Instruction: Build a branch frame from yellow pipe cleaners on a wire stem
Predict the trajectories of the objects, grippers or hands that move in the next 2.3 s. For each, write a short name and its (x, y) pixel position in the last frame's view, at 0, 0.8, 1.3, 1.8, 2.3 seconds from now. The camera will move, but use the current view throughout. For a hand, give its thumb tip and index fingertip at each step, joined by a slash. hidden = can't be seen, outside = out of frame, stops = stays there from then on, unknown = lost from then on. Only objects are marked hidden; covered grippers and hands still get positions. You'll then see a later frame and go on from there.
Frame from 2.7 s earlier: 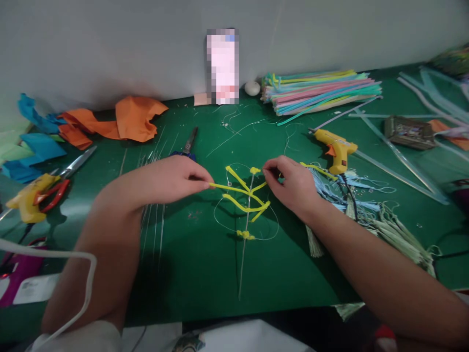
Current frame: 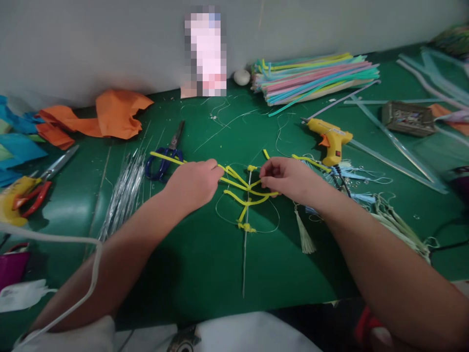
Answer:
long yellow pipe cleaner: (214, 175) (221, 178) (228, 183) stops
left hand: (214, 179)/(212, 182) (233, 184)/(232, 185) (236, 187)/(231, 188) (225, 184)/(225, 182) (225, 183)/(226, 183)
right hand: (262, 184)/(261, 179) (260, 192)/(257, 193) (265, 191)/(260, 191) (272, 182)/(270, 184) (278, 182)/(275, 181)

